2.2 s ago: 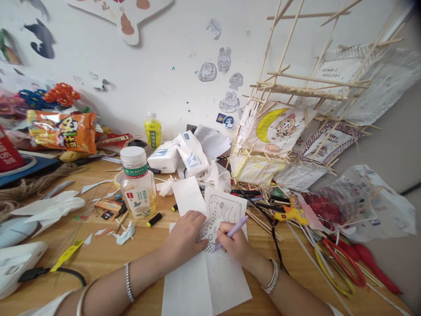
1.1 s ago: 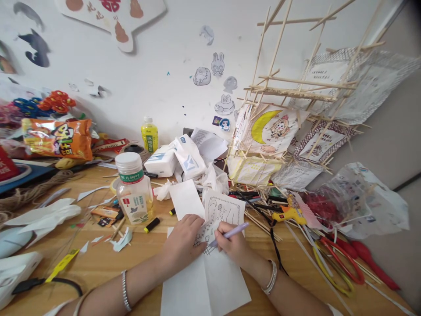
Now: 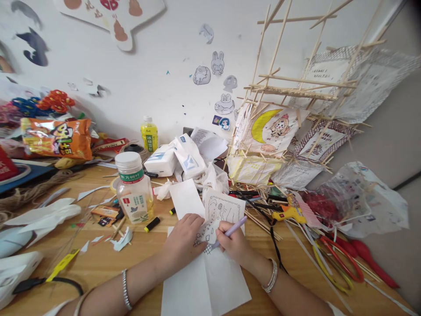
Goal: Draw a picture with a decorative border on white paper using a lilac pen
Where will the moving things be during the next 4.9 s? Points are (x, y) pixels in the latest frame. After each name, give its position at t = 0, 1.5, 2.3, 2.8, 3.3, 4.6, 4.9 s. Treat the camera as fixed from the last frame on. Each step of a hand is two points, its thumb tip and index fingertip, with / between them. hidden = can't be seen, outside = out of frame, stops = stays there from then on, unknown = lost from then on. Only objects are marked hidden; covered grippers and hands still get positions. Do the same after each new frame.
lilac pen: (230, 232) (229, 232) (257, 218) (261, 213) (266, 215) (266, 212) (271, 209)
left hand: (199, 239)/(204, 230) (199, 240)/(205, 230) (201, 217)/(201, 214) (201, 213)/(208, 206) (206, 222)/(205, 215) unknown
right hand: (215, 231)/(223, 241) (217, 234)/(225, 242) (244, 201)/(239, 195) (244, 201)/(247, 200) (249, 205)/(253, 201) (249, 204)/(252, 201) (254, 203)/(256, 201)

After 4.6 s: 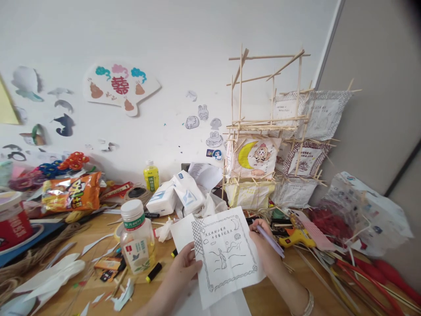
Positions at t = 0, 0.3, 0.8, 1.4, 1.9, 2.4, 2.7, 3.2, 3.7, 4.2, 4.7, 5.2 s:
lilac pen: (269, 240) (273, 236) (294, 249) (254, 256) (242, 260) (238, 263) stops
white paper with bordered drawing: (228, 255) (231, 257) (234, 296) (250, 301) (251, 312) stops
right hand: (251, 233)/(253, 229) (255, 231)/(257, 229) (272, 220)/(275, 222) (239, 241)/(241, 247) (222, 261)/(232, 268) (221, 263)/(230, 276) (220, 263)/(230, 276) (220, 263)/(230, 276) (220, 263)/(229, 275) (221, 263)/(231, 276) (223, 266)/(231, 278) (224, 266)/(231, 277)

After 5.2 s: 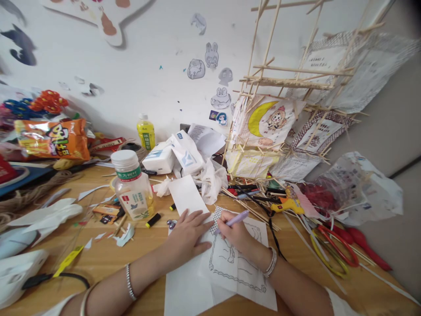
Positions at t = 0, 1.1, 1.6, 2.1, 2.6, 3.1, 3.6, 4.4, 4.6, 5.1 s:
lilac pen: (233, 221) (231, 222) (248, 214) (236, 225) (235, 222) (234, 225) (246, 224) (230, 231) stops
white paper with bordered drawing: (239, 256) (239, 257) (238, 252) (236, 253) (239, 246) (238, 238) (231, 238) stops
left hand: (206, 244)/(216, 224) (207, 244)/(215, 224) (208, 225)/(214, 217) unknown
right hand: (218, 221)/(224, 230) (219, 224)/(227, 229) (235, 201)/(230, 204) (232, 215)/(227, 212) (232, 209)/(226, 215) (225, 210)/(221, 216) (223, 217)/(216, 215) (213, 231)/(224, 238) stops

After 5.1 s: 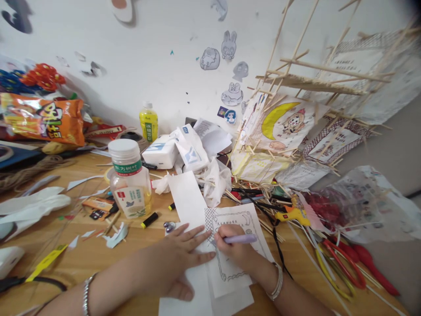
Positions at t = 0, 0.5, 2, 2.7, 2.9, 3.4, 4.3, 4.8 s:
lilac pen: (235, 240) (236, 238) (234, 244) (235, 242) (235, 244) (236, 237) (237, 243) (235, 248)
left hand: (190, 304)/(217, 256) (194, 305)/(218, 256) (189, 305)/(218, 258) (188, 304)/(217, 258) (189, 305)/(217, 259) (189, 304)/(217, 258) outside/(218, 266) (179, 314)/(219, 266)
right hand: (216, 235)/(228, 245) (217, 233)/(228, 243) (215, 240)/(227, 251) (217, 237)/(229, 247) (217, 238)/(229, 248) (220, 232)/(231, 243) (218, 236)/(229, 249) (216, 244)/(227, 254)

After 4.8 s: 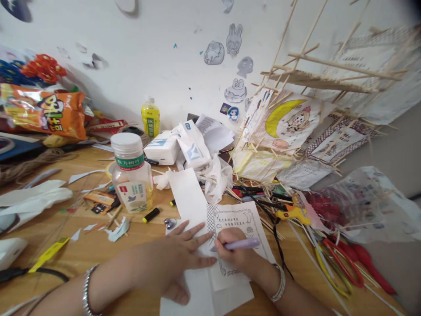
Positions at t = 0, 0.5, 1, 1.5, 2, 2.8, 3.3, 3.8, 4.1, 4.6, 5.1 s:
lilac pen: (236, 245) (239, 239) (238, 239) (239, 235) (245, 235) (236, 246) (239, 241) (239, 243) (239, 240) (241, 236) (238, 251)
right hand: (217, 240)/(228, 250) (220, 234)/(231, 245) (219, 234)/(231, 245) (223, 230)/(233, 240) (224, 228)/(232, 243) (217, 240)/(229, 251) (220, 235)/(232, 247) (220, 234)/(232, 245) (221, 232)/(233, 243) (224, 230)/(234, 242) (216, 244)/(226, 258)

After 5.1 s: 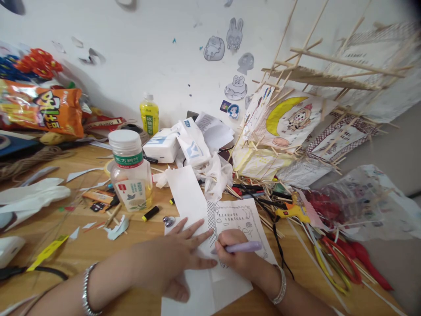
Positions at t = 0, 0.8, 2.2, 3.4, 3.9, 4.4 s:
lilac pen: (237, 248) (239, 244) (239, 250) (240, 246) (241, 244) (252, 226)
left hand: (178, 303)/(219, 264) (179, 304)/(219, 264) (173, 311)/(219, 269) (175, 312)/(219, 270) (172, 313)/(218, 270) (180, 314)/(218, 254)
right hand: (216, 242)/(226, 256) (221, 236)/(232, 248) (219, 244)/(226, 257) (221, 239)/(232, 251) (222, 236)/(234, 249) (228, 221)/(229, 228)

